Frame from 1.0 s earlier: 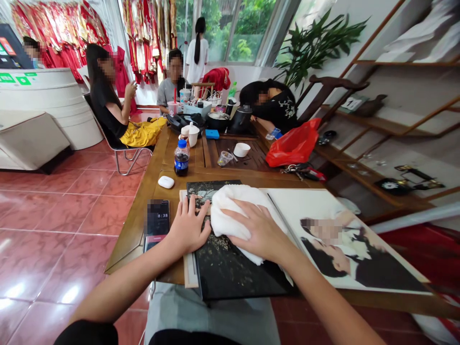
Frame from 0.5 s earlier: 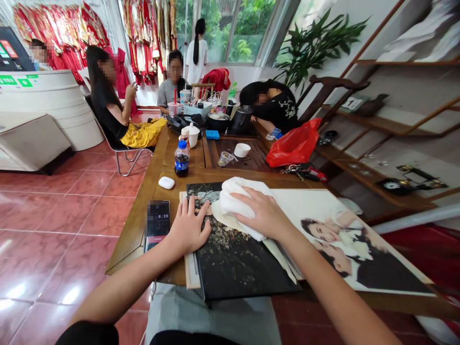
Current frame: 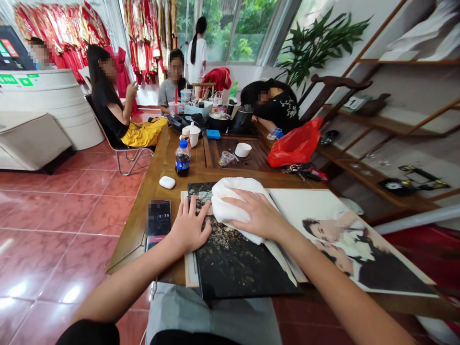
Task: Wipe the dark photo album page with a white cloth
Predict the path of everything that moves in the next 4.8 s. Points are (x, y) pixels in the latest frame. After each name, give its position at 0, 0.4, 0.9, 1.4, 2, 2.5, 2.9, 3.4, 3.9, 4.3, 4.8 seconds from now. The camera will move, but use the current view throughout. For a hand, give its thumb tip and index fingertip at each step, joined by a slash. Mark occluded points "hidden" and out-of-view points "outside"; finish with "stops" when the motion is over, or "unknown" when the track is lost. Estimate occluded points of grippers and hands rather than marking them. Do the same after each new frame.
white cloth: (241, 205) (234, 192) (221, 188) (239, 200) (266, 256) (256, 246) (237, 206) (231, 193) (253, 239) (252, 233) (235, 191)
right hand: (231, 219)/(221, 199) (216, 199)/(213, 184) (200, 196)/(197, 182) (227, 212)/(221, 195) (269, 293)/(241, 259) (251, 285)/(225, 253) (228, 223)/(218, 203) (215, 204)/(210, 188) (246, 272)/(223, 243) (247, 264)/(224, 237) (221, 201)/(216, 183)

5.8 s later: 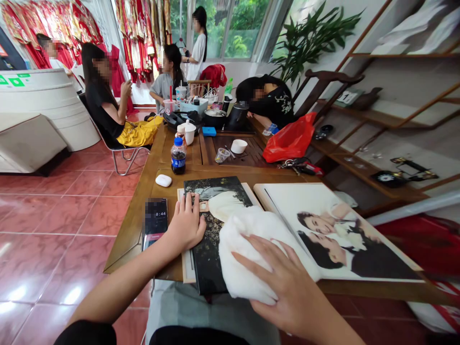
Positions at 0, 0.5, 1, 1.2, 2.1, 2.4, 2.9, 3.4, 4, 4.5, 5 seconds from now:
white cloth: (262, 255) (237, 261) (270, 259) (257, 233) (228, 188) (238, 205) (262, 255) (234, 260) (274, 265) (249, 213) (235, 189)
right hand: (256, 288)/(231, 255) (225, 304)/(202, 265) (264, 290)/(241, 254) (251, 255)/(233, 228) (211, 199)/(207, 183) (223, 222)/(215, 202) (255, 287)/(231, 254) (218, 303)/(197, 261) (263, 295)/(243, 259) (240, 229)/(229, 207) (218, 195)/(217, 179)

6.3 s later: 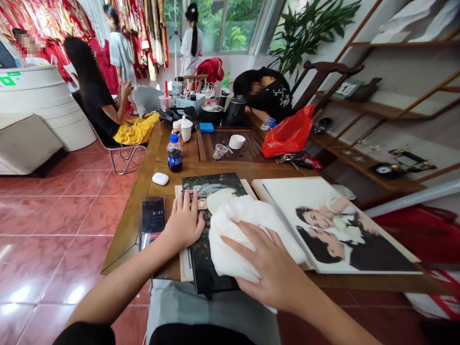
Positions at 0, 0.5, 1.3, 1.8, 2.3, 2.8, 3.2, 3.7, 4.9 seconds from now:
white cloth: (252, 240) (239, 254) (269, 257) (241, 202) (234, 185) (229, 184) (236, 199) (258, 245) (228, 200)
right hand: (242, 269)/(221, 239) (227, 295)/(203, 256) (256, 284)/(235, 249) (228, 216)/(222, 195) (216, 193)/(214, 176) (209, 193)/(207, 176) (219, 215)/(212, 195) (245, 271)/(227, 239) (211, 217)/(203, 195)

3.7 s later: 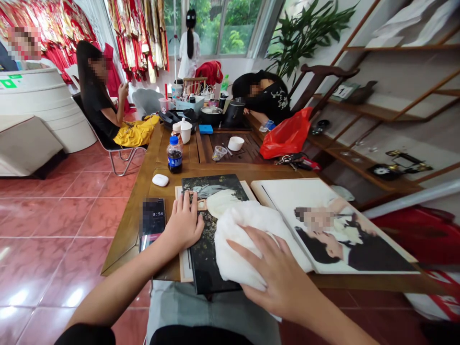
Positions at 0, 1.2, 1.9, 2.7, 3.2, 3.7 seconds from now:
white cloth: (257, 245) (227, 201) (218, 184) (239, 198) (259, 242) (248, 254)
right hand: (244, 271)/(226, 240) (211, 218)/(203, 196) (197, 191)/(196, 175) (226, 212)/(221, 192) (255, 275)/(233, 242) (241, 298)/(213, 257)

